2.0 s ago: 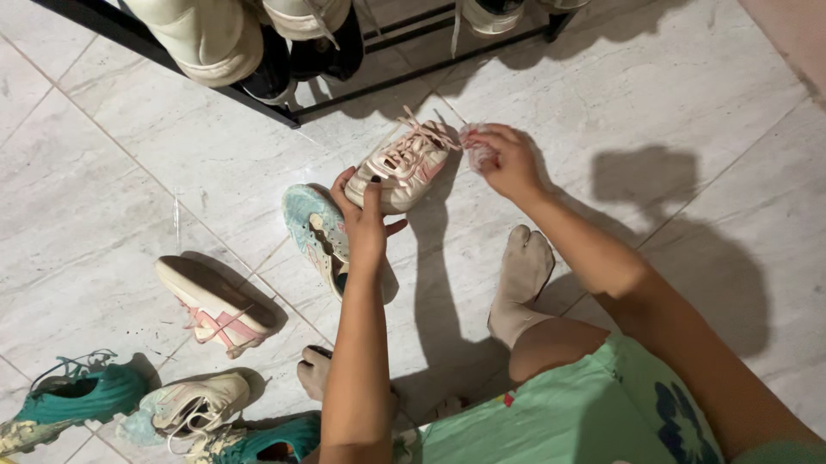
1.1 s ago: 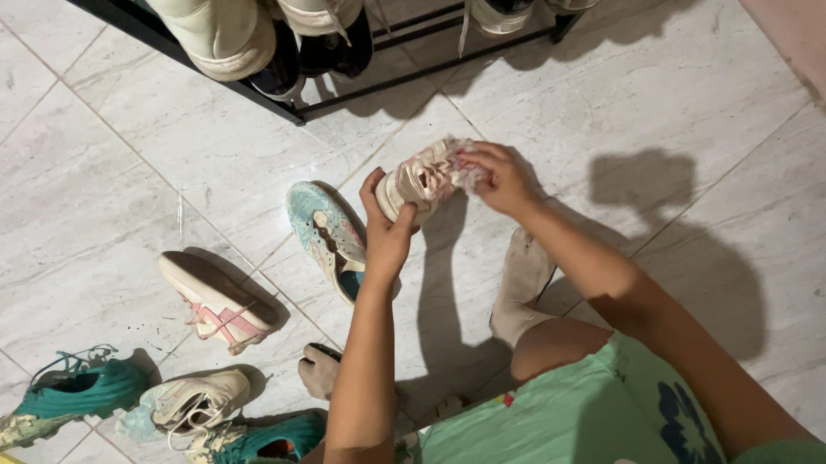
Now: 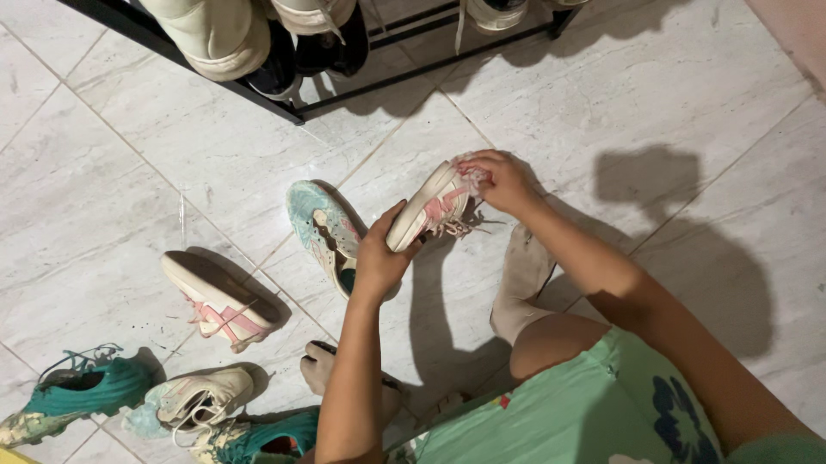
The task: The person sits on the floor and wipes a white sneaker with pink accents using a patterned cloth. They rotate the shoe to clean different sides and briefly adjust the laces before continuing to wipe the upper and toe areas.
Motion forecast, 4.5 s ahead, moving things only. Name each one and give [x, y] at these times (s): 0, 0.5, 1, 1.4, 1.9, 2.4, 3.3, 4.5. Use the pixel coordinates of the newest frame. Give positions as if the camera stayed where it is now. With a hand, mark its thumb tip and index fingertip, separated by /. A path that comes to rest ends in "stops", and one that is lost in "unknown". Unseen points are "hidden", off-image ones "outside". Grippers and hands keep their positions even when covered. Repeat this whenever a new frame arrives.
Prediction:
white sneaker with pink accents: [432, 205] [416, 218] [427, 215] [430, 207] [437, 204] [416, 197] [430, 199] [441, 210]
red and white patterned cloth: [472, 178] [420, 212] [448, 187] [479, 172] [496, 165] [488, 161] [477, 186] [480, 183]
left hand: [420, 245]/[403, 201] [415, 251]/[396, 212] [419, 256]/[403, 210] [413, 243]/[389, 211] [423, 254]/[409, 285] [428, 243]/[377, 210] [436, 247]/[390, 208] [420, 198]/[415, 204]
right hand: [486, 182]/[464, 168] [444, 216]/[410, 208] [467, 190]/[439, 176] [494, 176]/[476, 158] [503, 172]/[495, 152] [492, 170]/[485, 141] [489, 194]/[474, 180] [483, 188]/[471, 173]

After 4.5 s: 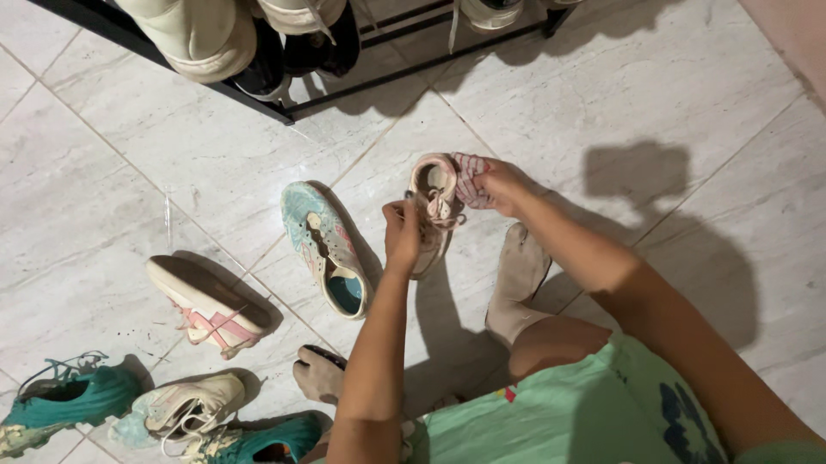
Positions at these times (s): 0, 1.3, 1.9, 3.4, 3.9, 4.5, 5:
white sneaker with pink accents: [434, 209] [426, 200] [435, 205] [424, 214] [427, 205] [411, 217] [410, 210]
red and white patterned cloth: [472, 180] [449, 172] [435, 199] [418, 178] [445, 156] [407, 204] [459, 168]
left hand: [412, 198]/[407, 202] [445, 240]/[393, 166] [448, 238]/[427, 174] [442, 236]/[390, 188] [442, 252]/[384, 189] [434, 249]/[364, 200] [431, 255]/[358, 207]
right hand: [475, 185]/[463, 171] [474, 179]/[436, 155] [443, 208]/[425, 199] [428, 192]/[409, 171] [448, 160]/[442, 145] [411, 230]/[398, 202] [458, 175]/[455, 154]

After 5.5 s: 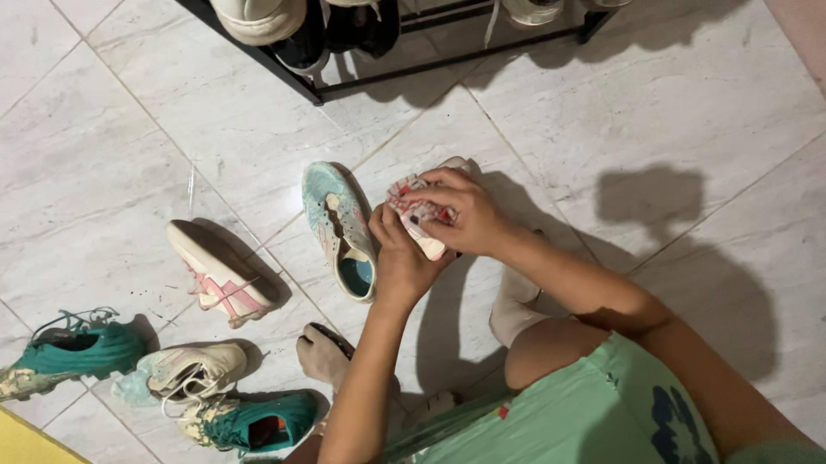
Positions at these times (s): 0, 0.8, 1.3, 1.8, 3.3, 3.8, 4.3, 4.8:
white sneaker with pink accents: [430, 217] [427, 206] [426, 214] [428, 205] [438, 209] [440, 190] [433, 178] [437, 182]
red and white patterned cloth: [416, 201] [468, 144] [448, 169] [476, 147] [442, 179] [463, 137] [458, 164] [498, 124]
left hand: [455, 251]/[383, 199] [450, 252]/[378, 203] [448, 255]/[381, 207] [447, 254]/[374, 210] [446, 254]/[419, 214] [436, 233]/[403, 205] [432, 223]/[406, 196] [431, 245]/[422, 227]
right hand: [428, 221]/[414, 198] [461, 153]/[460, 132] [448, 179]/[441, 161] [470, 160]/[467, 141] [448, 190]/[432, 173] [465, 155]/[454, 135] [458, 173]/[443, 165] [497, 137]/[494, 115]

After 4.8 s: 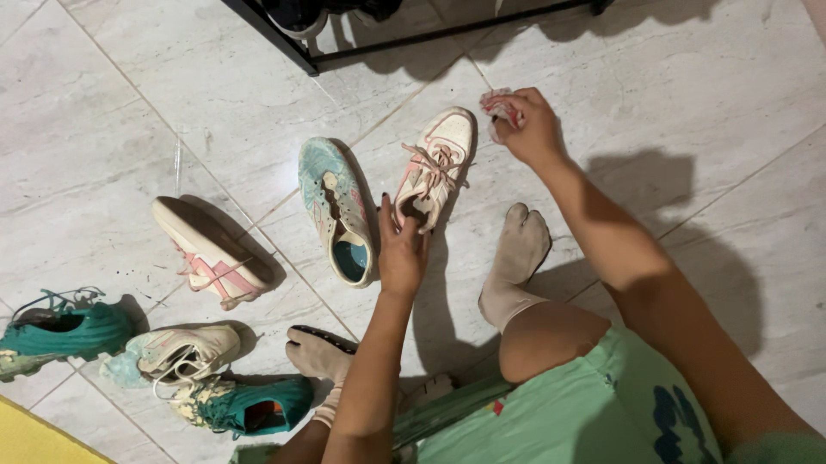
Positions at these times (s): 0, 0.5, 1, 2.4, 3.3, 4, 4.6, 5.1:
white sneaker with pink accents: [435, 170] [442, 189] [434, 190] [443, 191] [439, 181] [441, 168] [445, 186] [442, 173]
red and white patterned cloth: [501, 111] [432, 195] [453, 140] [485, 131] [476, 136] [502, 134] [446, 155] [525, 124]
left hand: [427, 234]/[418, 216] [406, 214]/[409, 212] [398, 210]/[403, 214] [415, 219]/[408, 210] [432, 247]/[424, 228] [424, 213]/[393, 197] [453, 230]/[401, 197] [430, 224]/[417, 224]
right hand: [499, 124]/[497, 101] [435, 216]/[418, 194] [456, 149]/[453, 129] [483, 141]/[485, 123] [472, 149]/[467, 131] [501, 138]/[500, 123] [443, 176]/[431, 157] [526, 125]/[518, 110]

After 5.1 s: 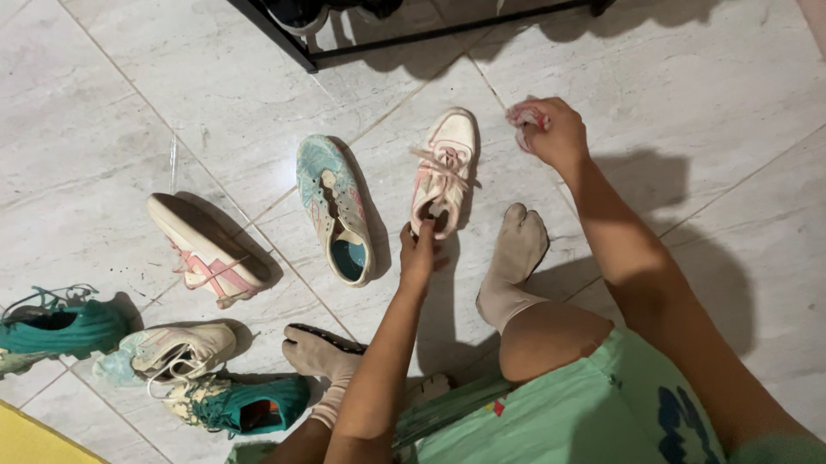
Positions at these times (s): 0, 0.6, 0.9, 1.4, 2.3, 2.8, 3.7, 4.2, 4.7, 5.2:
white sneaker with pink accents: [443, 171] [441, 164] [423, 143] [396, 102] [331, 47] [323, 44] [299, 66] stops
red and white patterned cloth: [525, 122] [464, 232] [450, 225] [443, 173] [385, 78] [381, 75] [282, 239] [298, 219] [426, 180] [487, 171]
white sneaker with pink accents: [204, 250] [204, 250] [204, 250] [204, 250] [204, 250] [204, 250] [220, 246] [215, 209] [341, 148] [429, 163]
left hand: [430, 223]/[416, 223] [425, 218]/[427, 214] [425, 210]/[408, 198] [428, 171]/[400, 153] [327, 149]/[335, 142] [321, 158]/[324, 149] [273, 272]/[244, 282] [291, 248]/[273, 246] [388, 223]/[380, 212] [441, 227]/[421, 202]
right hand: [527, 123]/[519, 109] [467, 243]/[449, 209] [450, 231]/[442, 205] [441, 186]/[435, 158] [369, 56]/[367, 25] [375, 62]/outside [287, 239]/[259, 232] [300, 218]/[271, 197] [418, 175]/[408, 149] [482, 168]/[474, 148]

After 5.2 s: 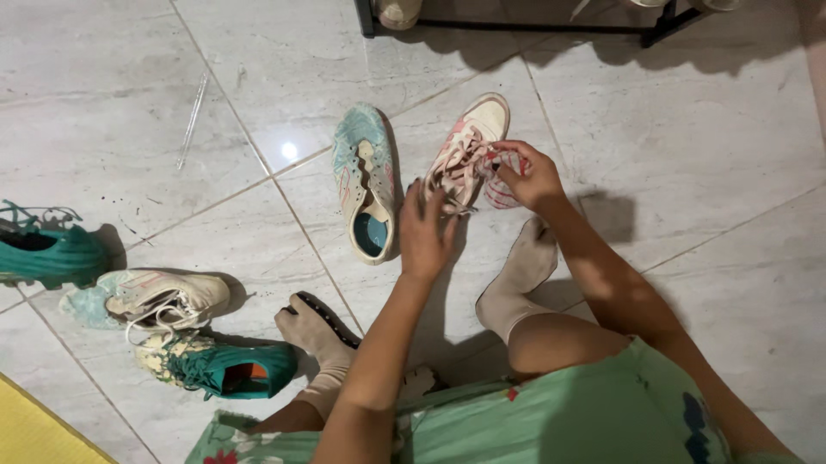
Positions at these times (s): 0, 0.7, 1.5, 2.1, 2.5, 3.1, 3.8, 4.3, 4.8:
red and white patterned cloth: [503, 175] [456, 177] [375, 182] [266, 243] [254, 291] [322, 270] [301, 263] [271, 330] [282, 229]
white sneaker with pink accents: [467, 152] [444, 167] stops
light blue and white laceless shoe: [366, 183] [360, 177] [266, 186] stops
light blue and white shoe with white laces: [148, 299] [148, 299] [148, 299] [148, 299] [146, 297] [179, 218] [213, 174] stops
teal cleat with orange insole: [217, 365] [217, 365] [217, 365] [217, 365] [217, 365] [217, 365] [217, 365] [219, 348] [189, 216]
left hand: [451, 220]/[439, 192] [382, 232]/[380, 196] [277, 252]/[260, 225] [185, 300]/[178, 299] [193, 304]/[182, 297] [235, 248]/[197, 219] [225, 246]/[205, 227] [226, 309]/[190, 317] [257, 217]/[229, 195]
right hand: [500, 171]/[495, 151] [456, 173]/[448, 148] [373, 178]/[358, 179] [271, 253]/[263, 243] [202, 291]/[241, 279] [280, 251]/[309, 253] [272, 260]/[293, 246] [276, 347]/[279, 327] [271, 220]/[281, 213]

